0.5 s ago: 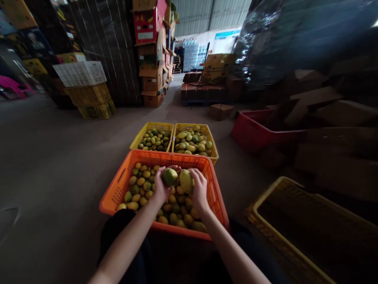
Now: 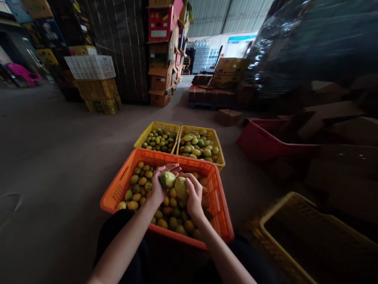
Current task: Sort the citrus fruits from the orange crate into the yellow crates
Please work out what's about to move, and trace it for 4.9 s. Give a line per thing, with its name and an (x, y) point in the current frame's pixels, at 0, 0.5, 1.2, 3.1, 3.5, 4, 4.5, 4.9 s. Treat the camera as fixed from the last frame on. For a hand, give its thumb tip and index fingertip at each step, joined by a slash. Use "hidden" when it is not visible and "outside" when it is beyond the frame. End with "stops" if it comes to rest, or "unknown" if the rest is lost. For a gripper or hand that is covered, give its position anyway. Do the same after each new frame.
small green citrus fruit: (167, 180) (170, 174) (169, 172) (172, 178) (173, 179) (170, 172) (168, 170) (167, 179)
large yellow-green citrus fruit: (181, 188) (186, 184) (191, 181) (187, 181) (188, 181) (189, 179) (193, 180) (196, 180)

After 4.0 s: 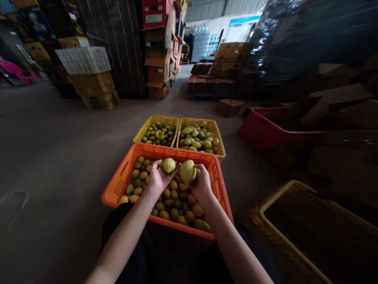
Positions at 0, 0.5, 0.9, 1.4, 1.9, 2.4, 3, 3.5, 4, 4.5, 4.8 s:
small green citrus fruit: (169, 166) (167, 163) (166, 172) (167, 173) (167, 172) (166, 171) (169, 162) (170, 157) (173, 159) (173, 160) (167, 160)
large yellow-green citrus fruit: (188, 172) (192, 173) (195, 173) (194, 173) (194, 173) (193, 173) (189, 169) (195, 162) (192, 161) (191, 162) (191, 165)
left hand: (162, 160)/(169, 157) (160, 155)/(170, 155) (165, 159)/(167, 162) (167, 160)/(169, 163) (167, 161)/(169, 161) (166, 160)/(169, 159) (165, 159)/(172, 156) (178, 163)/(168, 149) (177, 164)/(170, 151) (179, 167)/(169, 154) (166, 164)/(163, 159)
right hand: (193, 165)/(188, 164) (196, 162)/(189, 162) (200, 160)/(190, 161) (199, 160)/(189, 162) (198, 160)/(190, 161) (197, 160)/(189, 161) (192, 163)/(190, 163) (186, 165)/(200, 156) (186, 166)/(199, 157) (186, 167)/(191, 159) (195, 169)/(197, 164)

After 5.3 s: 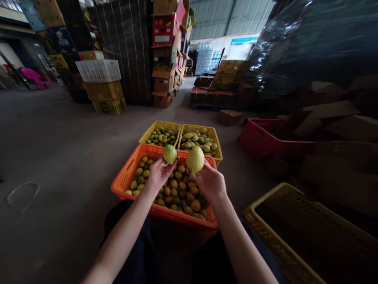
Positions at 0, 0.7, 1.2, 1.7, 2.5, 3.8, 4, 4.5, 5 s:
small green citrus fruit: (169, 154) (167, 158) (178, 154) (177, 155) (180, 167) (177, 160) (180, 159) (169, 193) hidden
large yellow-green citrus fruit: (196, 159) (195, 163) (199, 154) (202, 160) (208, 172) (199, 165) (201, 164) (212, 163) (206, 163)
left hand: (164, 156)/(168, 151) (163, 152)/(174, 154) (171, 148)/(181, 150) (171, 150)/(176, 145) (180, 152)/(184, 156) (173, 157)/(180, 152) (175, 157)/(184, 153) (165, 169)/(167, 172) (154, 142)/(157, 145)
right hand: (204, 163)/(200, 157) (201, 154)/(193, 157) (207, 147)/(199, 148) unknown

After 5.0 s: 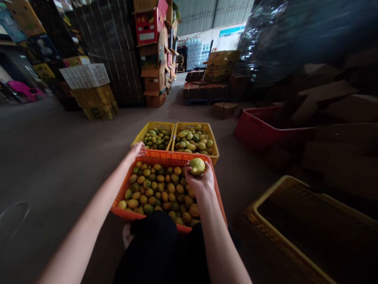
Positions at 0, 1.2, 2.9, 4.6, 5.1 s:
left hand: (142, 147)/(146, 149) (148, 198)/(150, 201) (149, 200)/(151, 202) (153, 184)/(151, 185) unknown

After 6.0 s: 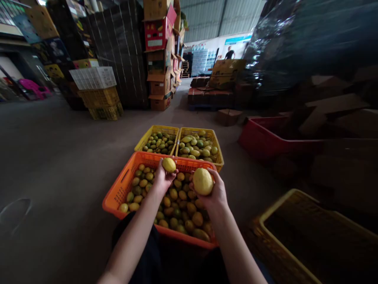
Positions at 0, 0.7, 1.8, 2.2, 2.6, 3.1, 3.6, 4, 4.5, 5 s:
large round yellow citrus fruit: (203, 181) (189, 175) (200, 172) (196, 167) (201, 162) (204, 161) (202, 171) (194, 169) (189, 167) (189, 168)
small yellow citrus fruit: (169, 165) (170, 164) (184, 167) (179, 162) (184, 164) (187, 163) (185, 165) (179, 162) (173, 161) (166, 163)
left hand: (163, 156)/(173, 156) (163, 157)/(172, 165) (185, 166)/(183, 162) (180, 165)/(179, 159) (191, 172)/(183, 157) (191, 171)/(187, 156) (180, 156)/(187, 160) (173, 152)/(181, 161) (167, 154)/(176, 160) (163, 154)/(170, 158)
right hand: (205, 170)/(203, 169) (192, 165)/(189, 165) (206, 162)/(203, 162) (191, 162)/(192, 160) (193, 169)/(201, 152) (195, 168)/(204, 152) (205, 158)/(194, 163) (200, 156)/(188, 162) (194, 160)/(183, 163) (195, 159)/(187, 162)

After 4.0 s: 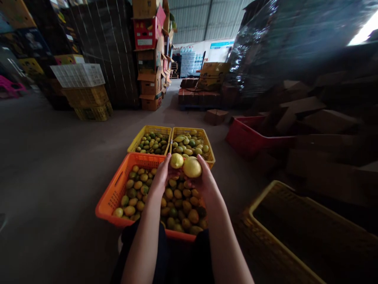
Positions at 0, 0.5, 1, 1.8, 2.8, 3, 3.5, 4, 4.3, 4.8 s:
large round yellow citrus fruit: (192, 167) (186, 166) (187, 167) (189, 171) (194, 160) (192, 159) (193, 158) (188, 158) (187, 158) (184, 158)
small yellow citrus fruit: (177, 161) (171, 160) (163, 163) (165, 167) (174, 157) (176, 156) (176, 155) (172, 156) (171, 154) (169, 156)
left hand: (171, 152)/(178, 160) (164, 154)/(173, 159) (160, 154)/(167, 157) (162, 162)/(168, 159) (181, 159)/(170, 151) (182, 160)/(171, 153) (171, 156)/(168, 153) (175, 159)/(173, 155) (167, 154)/(168, 154) (165, 155)/(166, 152)
right hand: (197, 154)/(185, 161) (191, 159)/(181, 162) (192, 158)/(185, 160) (192, 167)/(186, 162) (186, 164)/(199, 151) (186, 164)/(196, 152) (197, 159)/(198, 153) (187, 162)/(192, 153) (190, 159)/(190, 157) (190, 159)/(190, 154)

